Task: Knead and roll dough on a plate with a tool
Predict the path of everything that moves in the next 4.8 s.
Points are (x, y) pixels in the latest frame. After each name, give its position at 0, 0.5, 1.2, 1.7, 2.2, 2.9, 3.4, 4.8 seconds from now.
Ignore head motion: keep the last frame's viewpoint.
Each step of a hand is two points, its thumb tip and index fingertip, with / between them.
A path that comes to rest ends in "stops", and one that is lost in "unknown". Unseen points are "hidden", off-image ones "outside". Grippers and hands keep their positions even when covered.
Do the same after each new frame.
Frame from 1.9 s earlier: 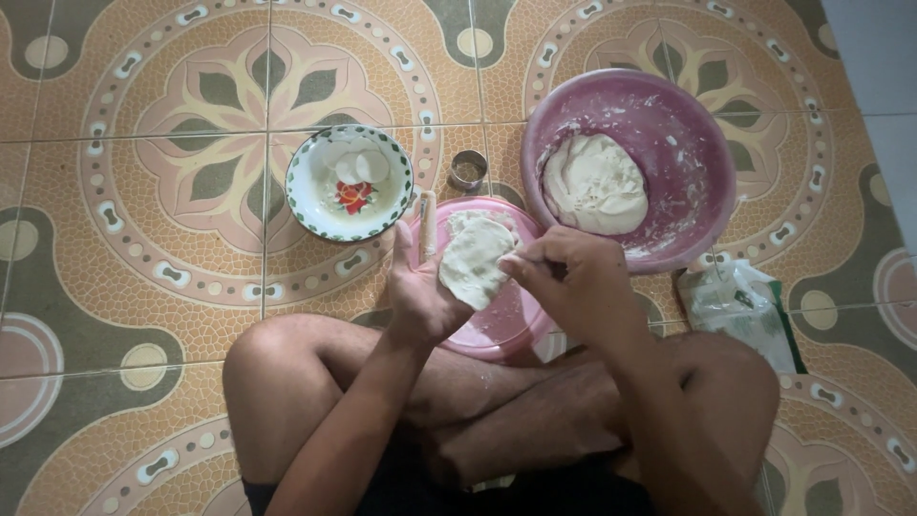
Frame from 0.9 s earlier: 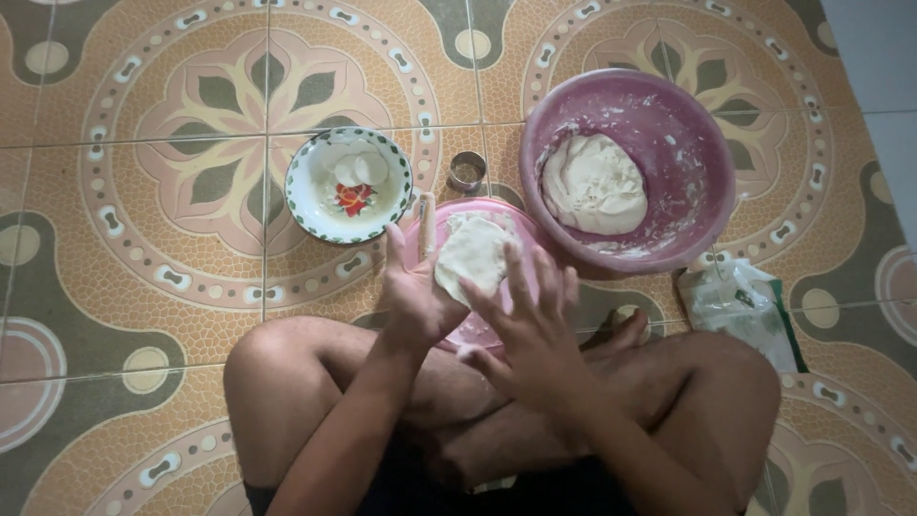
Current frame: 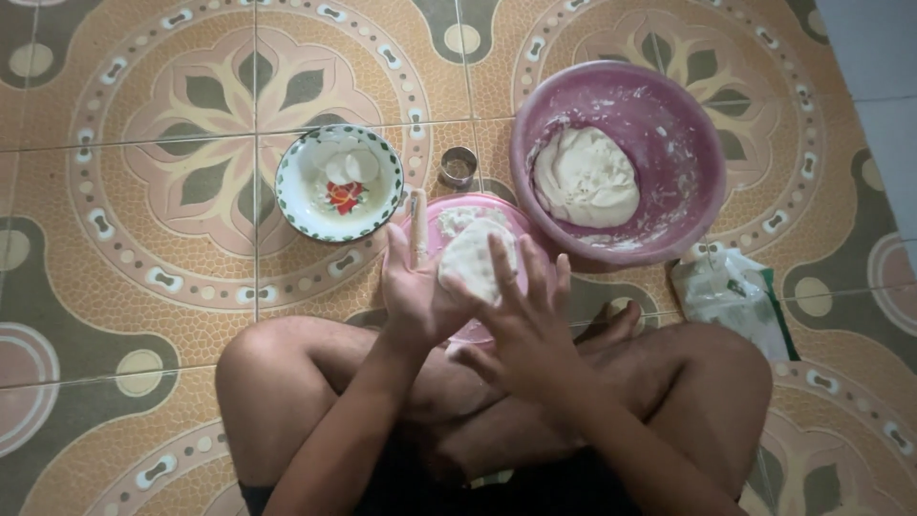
flat piece of white dough: (476, 261) (465, 262) (478, 278) (476, 265) (480, 268) (479, 284) (473, 284) (470, 279)
small wooden rolling pin: (418, 238) (419, 239) (422, 242) (423, 240) (420, 237) (424, 242) (420, 239) (428, 217)
left hand: (390, 218)/(491, 220) (371, 226)/(432, 194) (398, 233)/(498, 231) (393, 229)/(482, 223) (416, 222)/(474, 235) (466, 279)/(455, 259) (435, 269)/(413, 253) (441, 253)/(425, 231)
right hand: (446, 353)/(448, 277) (475, 349)/(475, 281) (483, 297)/(494, 227) (450, 334)/(472, 260) (488, 275)/(492, 264) (496, 291)/(502, 290) (500, 250)/(507, 250) (450, 311)/(467, 262)

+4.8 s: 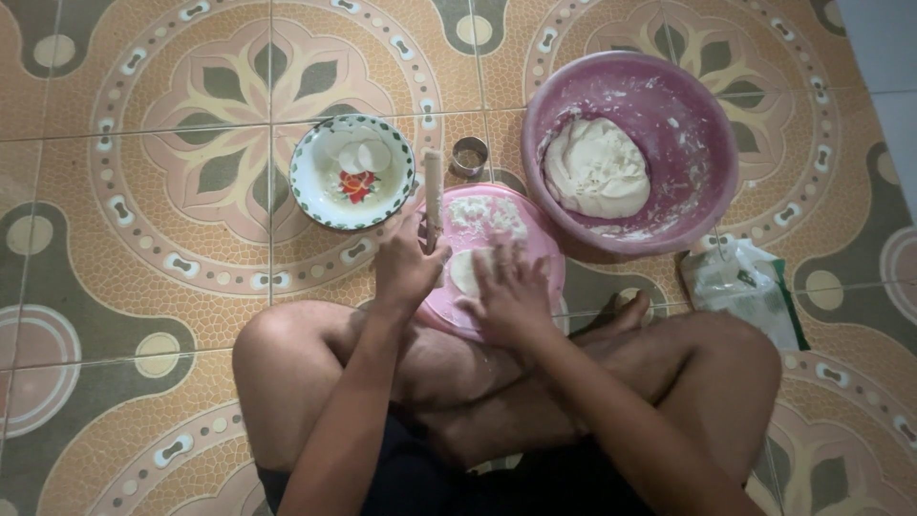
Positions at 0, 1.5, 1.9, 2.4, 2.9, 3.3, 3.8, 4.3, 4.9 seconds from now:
flat piece of white dough: (474, 272) (480, 268) (470, 271) (473, 272) (477, 272) (465, 284) (468, 287) (469, 286) (462, 292)
small wooden rolling pin: (433, 209) (477, 279) (468, 270) (472, 281) (475, 292) (462, 266) (466, 268) (471, 266) (463, 258)
left hand: (445, 246)/(430, 223) (464, 297)/(466, 269) (465, 278)/(448, 240) (471, 293)/(448, 253) (478, 314)/(453, 265) (463, 274)/(436, 232) (465, 272)/(438, 230) (467, 258)/(432, 217) (458, 220)/(419, 188)
right hand: (454, 304)/(472, 255) (475, 337)/(494, 272) (475, 333)/(486, 259) (472, 350)/(490, 276) (479, 367)/(493, 291) (463, 325)/(482, 251) (464, 336)/(482, 261) (458, 324)/(485, 249) (450, 280)/(480, 214)

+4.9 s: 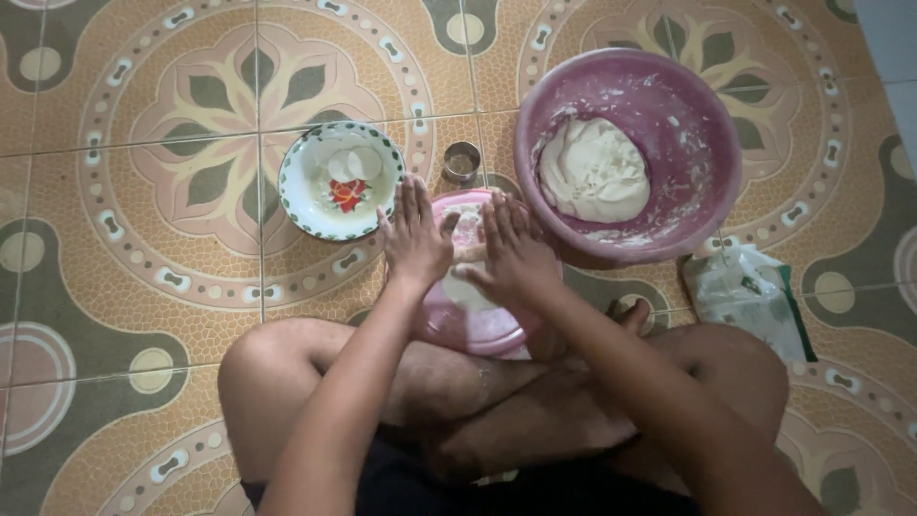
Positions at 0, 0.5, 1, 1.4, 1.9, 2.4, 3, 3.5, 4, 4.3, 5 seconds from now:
flat piece of white dough: (467, 287) (473, 267) (470, 272) (473, 272) (475, 266) (479, 266) (467, 273) (466, 271) (475, 277) (470, 279) (468, 281)
small wooden rolling pin: (467, 252) (471, 283) (467, 294) (470, 300) (470, 285) (473, 290) (466, 289) (467, 276) (420, 238) stops
left hand: (461, 214)/(420, 181) (473, 289)/(447, 243) (473, 295)/(446, 249) (476, 321)/(450, 270) (478, 298)/(453, 245) (481, 315)/(459, 251) (472, 297)/(440, 241) (449, 293)/(448, 282) (431, 272)/(416, 274) (430, 264)/(411, 264) (433, 269)/(411, 259)
right hand: (454, 275)/(484, 207) (481, 350)/(491, 277) (476, 356)/(487, 282) (478, 369)/(489, 294) (469, 345)/(490, 271) (477, 336)/(494, 269) (473, 340)/(491, 261) (453, 305)/(484, 239) (496, 258)/(519, 240) (492, 275)/(498, 257) (480, 268)/(488, 257)

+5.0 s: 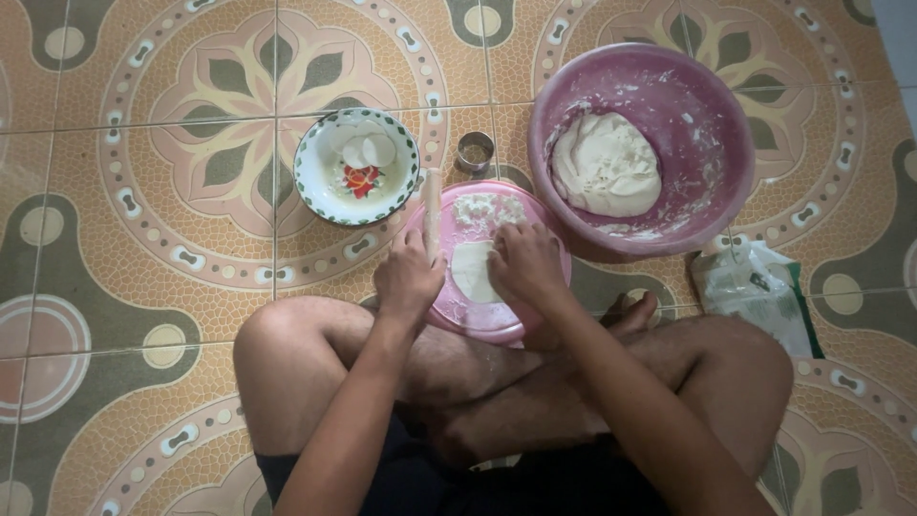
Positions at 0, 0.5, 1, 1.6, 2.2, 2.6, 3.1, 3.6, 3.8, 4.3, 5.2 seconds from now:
small wooden rolling pin: (433, 226) (423, 225) (402, 222) (395, 238) (384, 264) stops
left hand: (444, 256)/(422, 246) (432, 262)/(417, 254) (399, 255)/(392, 249) (394, 260)/(387, 265) (457, 263)/(468, 243) (467, 263)/(480, 250) (470, 264)/(479, 250) (471, 263)/(479, 250) (468, 262)/(476, 250) (465, 258)/(473, 251) (466, 262)/(469, 257)

